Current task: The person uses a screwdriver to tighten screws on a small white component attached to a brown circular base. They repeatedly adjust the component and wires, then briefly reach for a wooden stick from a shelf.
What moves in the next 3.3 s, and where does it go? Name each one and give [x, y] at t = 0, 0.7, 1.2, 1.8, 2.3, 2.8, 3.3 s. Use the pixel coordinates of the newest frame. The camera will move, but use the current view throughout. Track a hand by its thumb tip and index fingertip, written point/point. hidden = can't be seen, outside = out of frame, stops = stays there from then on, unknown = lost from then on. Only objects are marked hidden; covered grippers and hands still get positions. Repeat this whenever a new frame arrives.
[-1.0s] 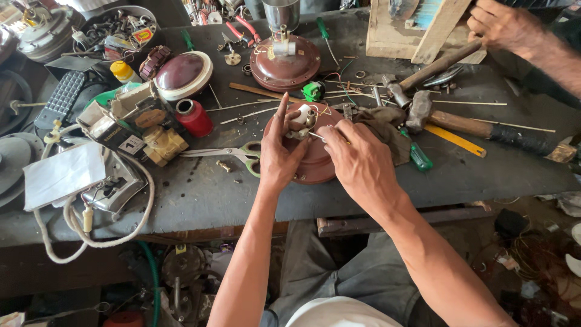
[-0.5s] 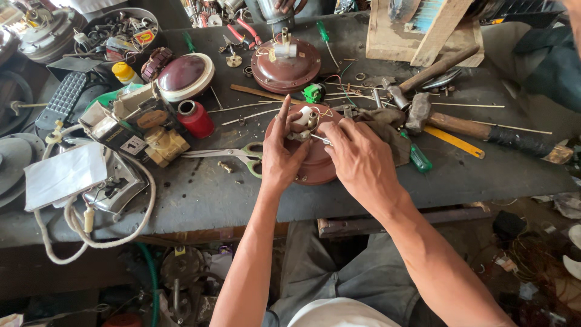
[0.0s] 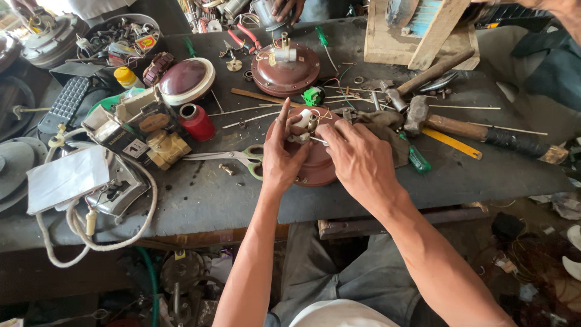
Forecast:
small yellow-handled screwdriver: [325, 143] [379, 166] [375, 166] [374, 162] [390, 157] [405, 152] hidden
small gray metal bracket with bolt: [302, 136] [284, 129] [238, 118] [238, 133] stops
left hand: [311, 146]/[285, 98] [289, 133]/[264, 97] [243, 120]/[232, 91] [245, 132]/[238, 111] [251, 141]/[236, 119] [243, 137]/[230, 118] [219, 174]/[206, 157]
right hand: [327, 146]/[323, 128] [370, 165]/[377, 152] [369, 167]/[374, 155] [370, 167]/[368, 152] [376, 140]/[368, 119] [403, 155]/[401, 133] [398, 157]/[396, 142]

